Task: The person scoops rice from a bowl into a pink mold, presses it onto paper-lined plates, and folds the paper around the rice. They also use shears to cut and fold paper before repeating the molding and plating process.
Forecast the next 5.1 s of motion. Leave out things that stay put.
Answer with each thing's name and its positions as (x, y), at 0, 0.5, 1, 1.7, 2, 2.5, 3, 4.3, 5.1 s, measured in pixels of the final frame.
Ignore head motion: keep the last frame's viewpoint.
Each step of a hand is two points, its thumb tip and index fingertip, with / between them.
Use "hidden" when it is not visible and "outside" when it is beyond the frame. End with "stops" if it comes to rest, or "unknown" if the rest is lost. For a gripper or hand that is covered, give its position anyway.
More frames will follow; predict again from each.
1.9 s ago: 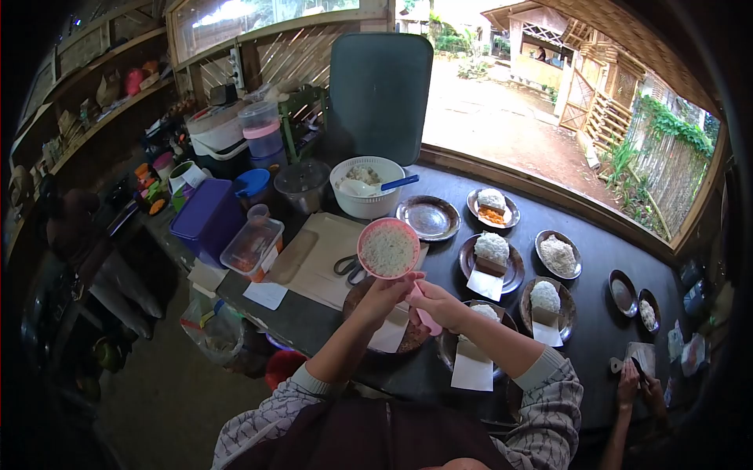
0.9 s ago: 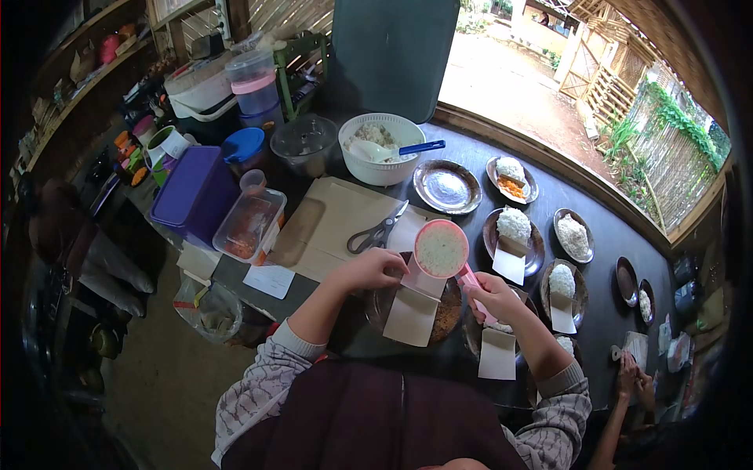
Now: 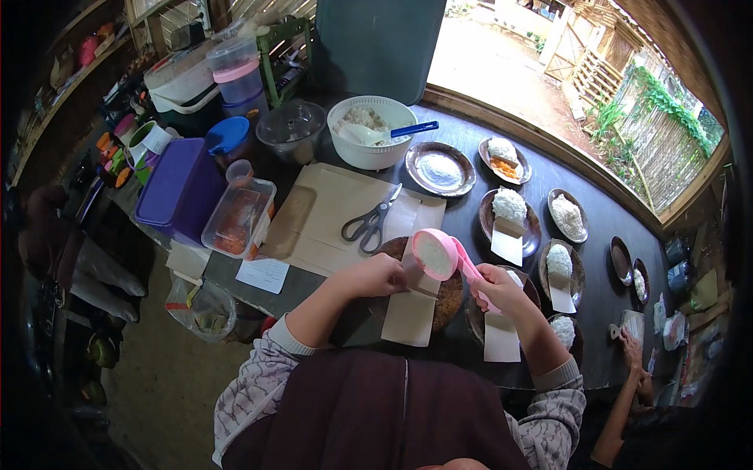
pink rice mold scoop: (445, 257) (432, 260) (462, 236) (455, 250) (456, 244) (443, 249) (428, 272) (423, 276) (419, 282)
molded portion of white rice: (434, 255) (419, 282) (420, 273) stops
left hand: (399, 287)/(403, 283) (395, 286)/(399, 284) (395, 289)/(398, 282) (408, 317)/(404, 307) (409, 319)/(404, 309) (407, 321)/(403, 307) (407, 323)/(398, 310) (410, 322)/(400, 310) (407, 329)/(395, 317)
right hand: (470, 277)/(468, 279) (466, 281)/(470, 267) (490, 270)/(497, 251) (484, 266)/(479, 253) (486, 255)/(480, 245) (474, 260)/(472, 252) (460, 296)/(459, 270) (450, 306)/(447, 280) (446, 314)/(445, 289)

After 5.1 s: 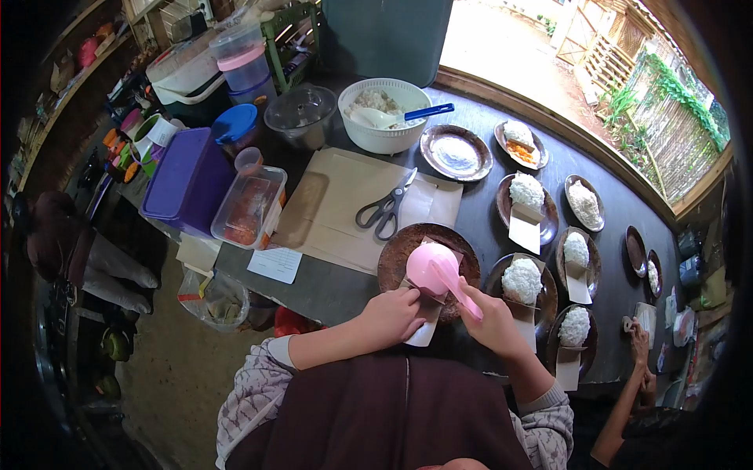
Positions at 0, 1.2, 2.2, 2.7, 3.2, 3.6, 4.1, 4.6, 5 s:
pink rice mold scoop: (437, 271) (477, 249) (495, 260) (487, 258) (459, 245) (434, 213) (407, 96) (384, 95) (380, 110)
left hand: (423, 319)/(411, 307) (425, 321)/(413, 309) (431, 312)/(424, 288) (441, 312)/(427, 282) (452, 297)/(454, 293) (448, 260)/(455, 268) (419, 121)/(422, 136) (393, 107)/(400, 113) (398, 127)/(408, 142)
right hand: (464, 305)/(462, 279) (498, 282)/(498, 258) (512, 292)/(504, 276) (494, 299)/(489, 281) (470, 292)/(473, 277) (458, 278)/(462, 251) (428, 165)/(437, 142) (407, 104)/(407, 104) (419, 111)/(414, 120)

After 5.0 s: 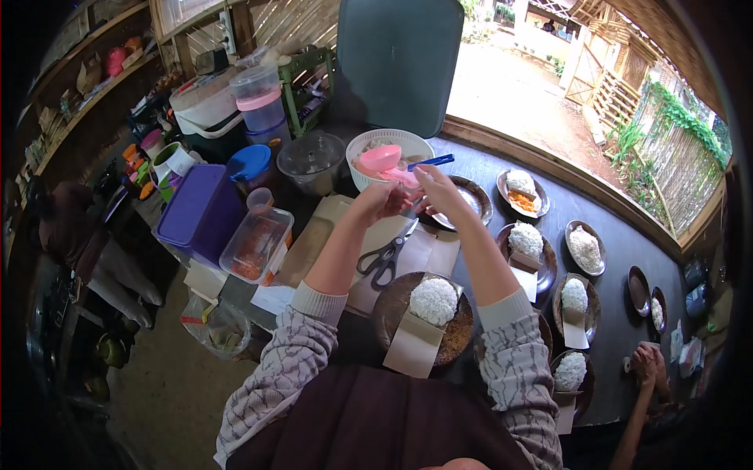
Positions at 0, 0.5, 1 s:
left hand: (400, 179)/(408, 193) (410, 272)/(393, 278) (395, 297)/(388, 292)
right hand: (418, 165)/(414, 172) (481, 225)/(486, 232) (470, 210)/(475, 217)

